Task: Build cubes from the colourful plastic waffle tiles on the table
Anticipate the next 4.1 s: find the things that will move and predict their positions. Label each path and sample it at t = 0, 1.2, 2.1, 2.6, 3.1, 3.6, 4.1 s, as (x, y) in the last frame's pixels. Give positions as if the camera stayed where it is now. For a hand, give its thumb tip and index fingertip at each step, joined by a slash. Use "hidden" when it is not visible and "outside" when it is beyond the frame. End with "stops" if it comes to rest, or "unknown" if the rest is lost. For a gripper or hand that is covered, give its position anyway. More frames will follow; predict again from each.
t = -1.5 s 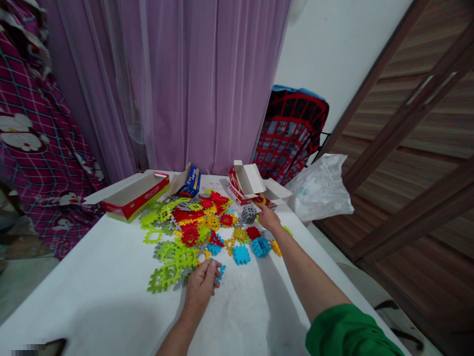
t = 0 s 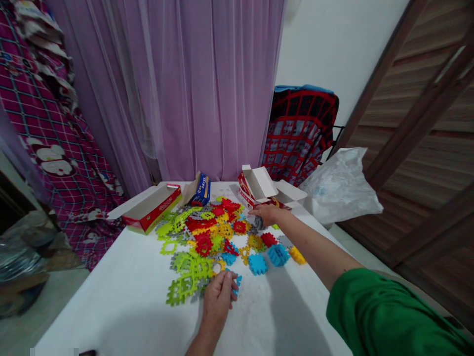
left hand: (231, 271)/(237, 280) (231, 272)/(237, 280) (237, 283)/(237, 290) (226, 299)/(226, 303) stops
right hand: (265, 225)/(248, 214) (265, 225)/(249, 214) (269, 281)/(258, 278) (276, 284)/(265, 280) (285, 272)/(275, 265) (277, 233)/(267, 228) (272, 233)/(262, 231)

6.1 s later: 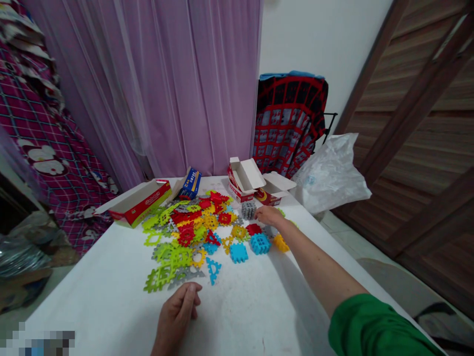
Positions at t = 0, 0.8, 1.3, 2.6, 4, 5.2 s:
lime green square frame tile: hidden hidden hidden (176, 255) (205, 256) (212, 265)
left hand: (196, 287)/(201, 293) (193, 285)/(199, 289) (193, 284)/(199, 288) (193, 264)/(187, 248) (198, 254)/(201, 258) (208, 258)/(211, 252)

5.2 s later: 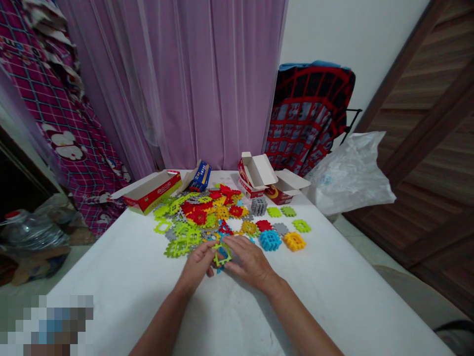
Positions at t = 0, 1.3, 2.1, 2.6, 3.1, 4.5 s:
lime green square frame tile: (221, 255) (318, 243) (316, 229) (305, 224) stops
left hand: (219, 248)/(220, 243) (221, 248)/(221, 246) (219, 251)/(220, 249) (219, 260)/(219, 259) stops
right hand: (226, 264)/(219, 241) (322, 248)/(315, 240) (316, 232)/(326, 230) (305, 224)/(317, 220) (301, 226)/(313, 220) (301, 227)/(312, 220)

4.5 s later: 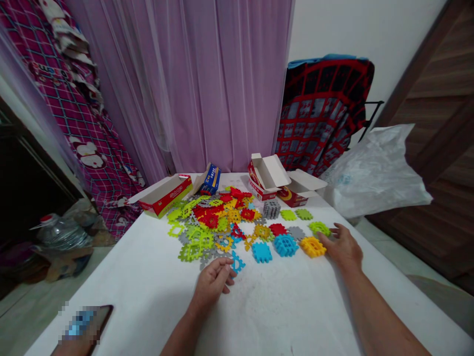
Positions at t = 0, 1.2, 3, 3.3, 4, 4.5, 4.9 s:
lime green square frame tile: hidden hidden (196, 248) (196, 248) (207, 249) (223, 252) (225, 256)
left hand: (233, 265)/(233, 264) (234, 266)/(234, 264) (192, 258)/(194, 251) (193, 255)/(196, 250) (211, 253)/(201, 242) (216, 255)/(215, 247) (221, 254)/(219, 256)
right hand: (319, 231)/(331, 224) (319, 232)/(332, 225) (335, 232)/(332, 230) (339, 233)/(335, 231) (227, 251)/(224, 241) (228, 243)/(227, 240) (231, 241)/(226, 241)

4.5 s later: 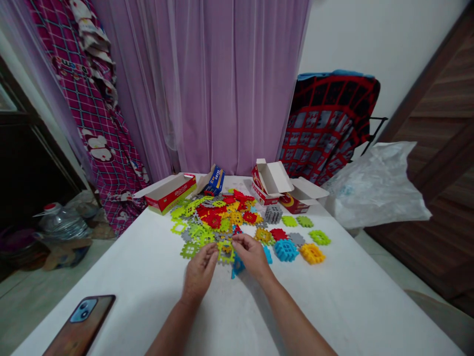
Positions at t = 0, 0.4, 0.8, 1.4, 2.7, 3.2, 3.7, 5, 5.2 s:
lime green square frame tile: (225, 251) (228, 256) (222, 247) (222, 248) (330, 236) (322, 236) stops
left hand: (218, 254)/(217, 246) (224, 253)/(221, 255) (215, 248)/(212, 254) (216, 248)/(212, 255) (209, 247)/(212, 252) (212, 248)/(213, 252) stops
right hand: (231, 242)/(229, 240) (234, 241)/(229, 240) (226, 258)/(229, 250) (226, 259)/(228, 249) (328, 239)/(346, 238) (322, 239)/(338, 235) (321, 240)/(337, 235) (329, 240)/(337, 236) (329, 241)/(334, 237)

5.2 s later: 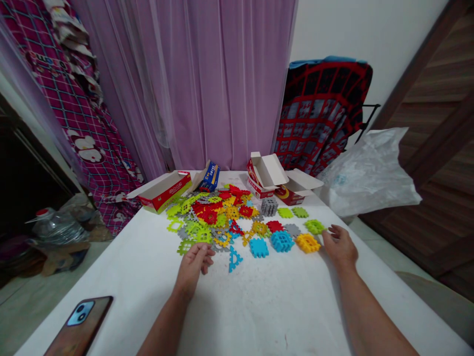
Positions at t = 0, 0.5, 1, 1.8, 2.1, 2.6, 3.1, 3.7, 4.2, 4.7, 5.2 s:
left hand: (209, 244)/(210, 249) (209, 244)/(209, 248) (209, 244)/(210, 248) (208, 245)/(209, 248) (208, 245)/(209, 248) (209, 245)/(209, 248) (209, 244)/(210, 248) (210, 245)/(210, 248) (210, 245)/(210, 248) (202, 244)/(202, 234) (202, 238)/(204, 234)
right hand: (323, 230)/(328, 226) (317, 231)/(324, 227) (322, 231)/(326, 226) (327, 238)/(320, 238) (327, 237)/(319, 236) (332, 237)/(328, 230) stops

